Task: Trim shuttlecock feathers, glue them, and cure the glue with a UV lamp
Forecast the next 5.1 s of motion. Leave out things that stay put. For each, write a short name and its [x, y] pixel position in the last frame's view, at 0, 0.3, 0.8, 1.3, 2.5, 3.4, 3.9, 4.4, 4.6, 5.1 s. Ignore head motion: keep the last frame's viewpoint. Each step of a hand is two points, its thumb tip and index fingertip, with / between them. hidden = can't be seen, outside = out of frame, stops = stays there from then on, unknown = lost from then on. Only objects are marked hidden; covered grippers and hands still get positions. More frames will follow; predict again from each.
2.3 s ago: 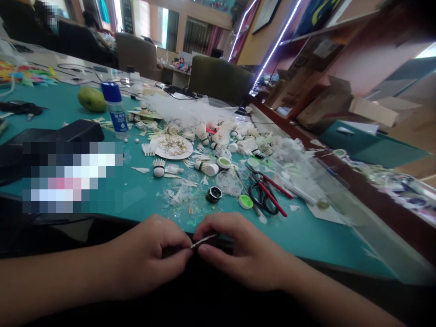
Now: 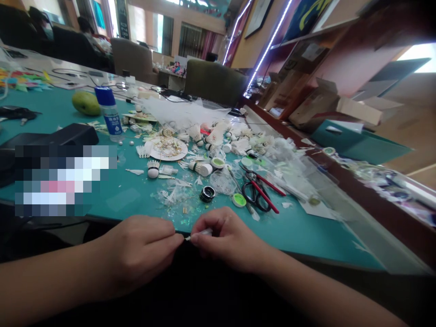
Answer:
trimmed white feather: [200, 234] [200, 228] [197, 220] [194, 220] [196, 225] stops
red-handled pliers: [262, 186] [262, 186] [262, 186] [262, 186] [262, 186] [253, 180] [255, 178] [258, 178] [259, 178] [281, 186]
black-handled scissors: [255, 193] [255, 193] [255, 193] [255, 193] [255, 193] [262, 201] [267, 205] [269, 206] [273, 205] [278, 203]
left hand: [173, 243]/[183, 248] [171, 232]/[181, 237] [165, 218]/[172, 224] [167, 216]/[174, 223] [161, 192]/[174, 193] [155, 203]/[177, 201] [156, 202]/[178, 200] [157, 203]/[178, 201] [158, 203]/[178, 200] [158, 216]/[179, 221]
right hand: [190, 239]/[193, 245] [192, 228]/[196, 235] [192, 219]/[194, 225] [193, 220]/[195, 222] [253, 177]/[252, 176] [243, 181]/[243, 183] [249, 187]/[257, 195] [261, 183]/[258, 188] [266, 176]/[261, 180] [241, 187]/[241, 190]

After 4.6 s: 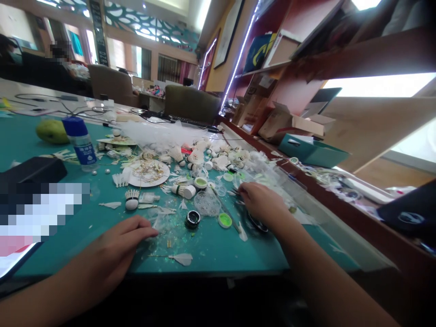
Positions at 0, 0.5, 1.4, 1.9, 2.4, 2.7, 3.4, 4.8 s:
trimmed white feather: [181, 259] [181, 259] [181, 259] [181, 259] [181, 259] [181, 259] [181, 259] [168, 209]
thin grey paintbrush: [228, 213] [228, 211] [238, 184] [221, 167] [222, 169] [227, 166] [230, 166] [231, 168]
red-handled pliers: [239, 194] [260, 200] stops
black-handled scissors: [255, 222] [259, 219] [266, 213] stops
left hand: [135, 241]/[159, 234] [134, 260]/[160, 262] [139, 282]/[165, 277] [142, 276]/[171, 269] [145, 270]/[174, 268] [148, 271]/[175, 270] [164, 250]/[170, 256] [172, 216]/[166, 235]
right hand: [245, 192]/[241, 195] [223, 207]/[225, 208] [235, 177]/[234, 169] [215, 164]/[210, 170] [215, 168]/[209, 173] [222, 167]/[214, 169] stops

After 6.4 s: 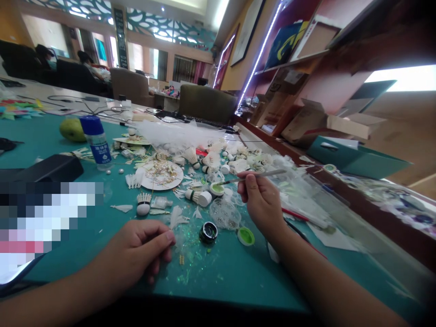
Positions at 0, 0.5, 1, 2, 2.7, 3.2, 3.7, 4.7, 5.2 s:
trimmed white feather: [175, 217] [174, 218] [175, 217] [193, 209] [191, 208] [191, 210] [192, 210] [193, 214] [194, 214]
thin grey paintbrush: [253, 177] [252, 177] [252, 177] [264, 177] [243, 202] [249, 201] [249, 197] [248, 198] [246, 203]
left hand: [179, 232]/[170, 255] [179, 236]/[174, 217] [180, 233]/[173, 250] [201, 223]/[199, 234] [197, 220]/[196, 236] [196, 222]/[196, 237] [195, 224]/[195, 239] [197, 228]/[195, 242] [197, 229]/[195, 244]
right hand: [247, 173]/[236, 176] [246, 173]/[235, 176] [247, 174]/[236, 177] [259, 170]/[244, 173] [245, 200]/[226, 200] [250, 198]/[230, 197] [246, 195]/[229, 195] [246, 195]/[230, 198] [244, 199]/[228, 203]

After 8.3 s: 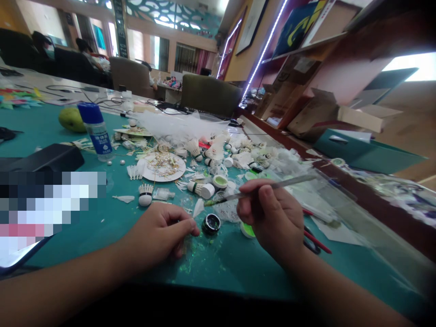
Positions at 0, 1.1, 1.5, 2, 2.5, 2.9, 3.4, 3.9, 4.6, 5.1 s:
thin grey paintbrush: [260, 189] [250, 191] [260, 185] [252, 188] [248, 194] [252, 194] [252, 193] [255, 176] [256, 173] [269, 185]
right hand: [260, 184]/[241, 189] [248, 186]/[233, 191] [262, 178]/[244, 186] [250, 182]/[235, 187] [248, 190]/[231, 196] [253, 187]/[235, 192] [252, 188]/[235, 192] [246, 171]/[234, 175] [250, 168]/[238, 170] [265, 179]/[245, 181]

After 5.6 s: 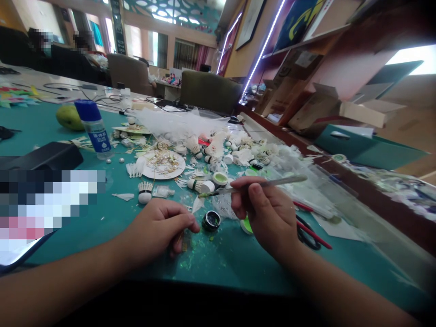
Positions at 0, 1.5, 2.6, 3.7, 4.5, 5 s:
thin grey paintbrush: [252, 186] [257, 200] [255, 199] [267, 195] [262, 205] [268, 205]
right hand: [251, 184]/[234, 187] [253, 203]/[231, 198] [249, 200]/[230, 197] [257, 195]/[237, 191] [246, 206]/[227, 200] [253, 205]/[232, 198]

